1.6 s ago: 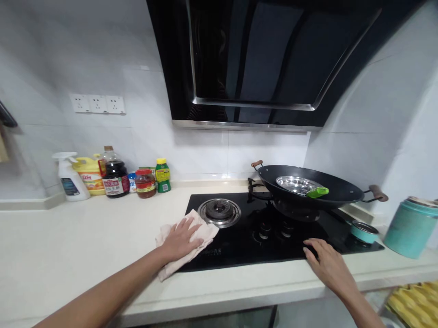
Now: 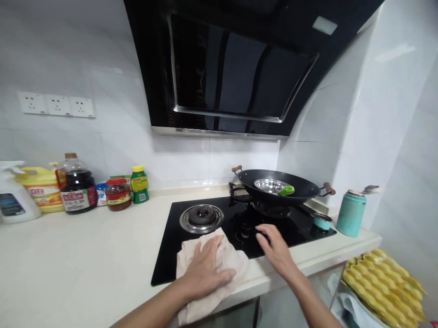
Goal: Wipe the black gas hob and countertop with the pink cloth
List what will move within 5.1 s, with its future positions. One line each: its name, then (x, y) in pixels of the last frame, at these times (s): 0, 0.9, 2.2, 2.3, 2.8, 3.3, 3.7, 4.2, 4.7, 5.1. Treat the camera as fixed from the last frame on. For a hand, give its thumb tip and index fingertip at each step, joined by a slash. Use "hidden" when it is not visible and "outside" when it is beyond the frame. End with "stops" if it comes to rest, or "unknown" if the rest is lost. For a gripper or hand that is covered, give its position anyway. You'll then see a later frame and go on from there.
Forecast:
pink cloth: (210, 273) (263, 261) (258, 229) (258, 226) (296, 241) (271, 218) (252, 216) (225, 227) (219, 241) (210, 244)
left hand: (230, 271)/(224, 237) (183, 231)/(186, 229) (186, 237)/(189, 239) (186, 236)/(189, 239) (187, 238)/(190, 240) (189, 238)/(191, 241) (189, 238)/(191, 240) (188, 231)/(189, 231) (182, 226)/(185, 229) (182, 225)/(185, 229)
right hand: (258, 236)/(255, 230) (261, 240)/(257, 234) (259, 218)/(260, 210) (257, 218)/(259, 209) (294, 234)/(288, 224) (259, 213)/(256, 211) (252, 219)/(244, 214) (212, 238)/(212, 228) (207, 246)/(208, 225) (206, 237)/(202, 226)

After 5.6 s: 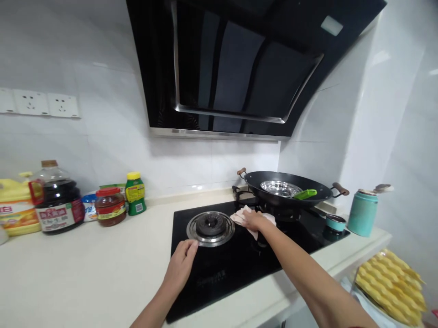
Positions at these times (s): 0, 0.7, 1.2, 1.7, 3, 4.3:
pink cloth: (253, 220) (221, 261) (223, 258) (233, 263) (228, 290) (235, 217)
left hand: (196, 242)/(198, 245) (192, 239)/(193, 241) (183, 236)/(189, 238) (186, 238)/(191, 242) (194, 243)/(196, 247) (166, 280)/(169, 281)
right hand: (237, 226)/(239, 217) (209, 283)/(206, 264) (225, 240)/(220, 236) (214, 268)/(214, 252) (210, 279)/(210, 264) (221, 212)/(224, 207)

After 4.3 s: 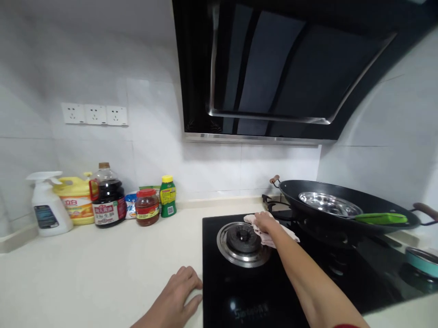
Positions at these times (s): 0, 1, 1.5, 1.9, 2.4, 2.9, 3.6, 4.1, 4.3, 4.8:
pink cloth: (269, 231) (210, 255) (234, 298) (238, 293) (262, 300) (272, 265) (279, 279) (256, 290) (238, 286) (221, 312)
left hand: (200, 297)/(203, 298) (183, 270)/(188, 266) (200, 276)/(204, 271) (261, 288)/(252, 265) (292, 306)/(273, 270) (288, 263)/(284, 249) (310, 282)/(295, 263) (288, 296)/(265, 269) (265, 290)/(246, 267) (248, 311)/(226, 280)
right hand: (253, 222)/(255, 217) (198, 266)/(203, 265) (225, 324)/(221, 307) (345, 301)/(340, 308) (365, 280)/(357, 270) (366, 278)/(358, 271) (368, 281)/(360, 272) stops

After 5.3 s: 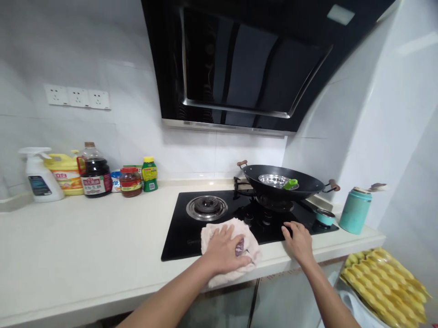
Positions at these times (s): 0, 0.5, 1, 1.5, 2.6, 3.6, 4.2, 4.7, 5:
pink cloth: (230, 250) (234, 250) (264, 251) (273, 248) (274, 216) (252, 208) (223, 199) (231, 207) (229, 216)
left hand: (252, 263)/(244, 236) (204, 225)/(211, 216) (175, 221)/(182, 218) (180, 226)/(188, 224) (181, 228)/(188, 227) (180, 231)/(189, 229) stops
right hand: (284, 227)/(284, 225) (220, 238)/(225, 229) (251, 238)/(250, 229) (261, 234)/(257, 227) (267, 212)/(262, 205) (250, 209)/(251, 205) (221, 199)/(223, 196) (226, 210)/(226, 205) (224, 219)/(222, 214)

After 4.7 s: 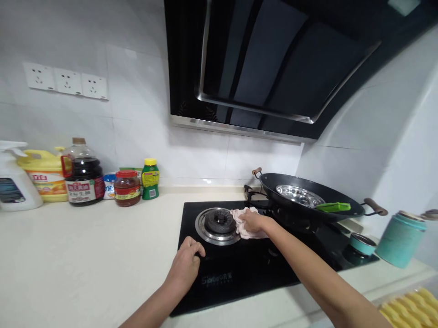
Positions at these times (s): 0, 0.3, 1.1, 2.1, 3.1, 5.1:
pink cloth: (248, 222) (248, 236) (204, 256) (201, 243) (207, 245) hidden
left hand: (190, 260)/(203, 258) (189, 259)/(203, 256) (196, 248)/(201, 236) (195, 241)/(194, 229) (196, 251)/(202, 230) (194, 235)/(197, 229)
right hand: (242, 227)/(241, 220) (244, 242)/(239, 232) unknown

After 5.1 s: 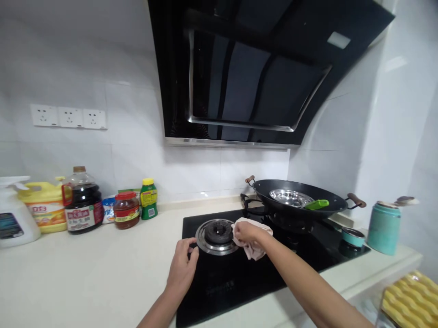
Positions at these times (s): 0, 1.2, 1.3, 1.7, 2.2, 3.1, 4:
pink cloth: hidden (221, 276) (221, 276) (232, 277) (246, 243) (192, 276) hidden
left hand: (196, 247)/(198, 241) (215, 258)/(217, 249) (219, 259)/(218, 246) (255, 285)/(241, 255) (268, 249)/(261, 238) (209, 280)/(199, 258) unknown

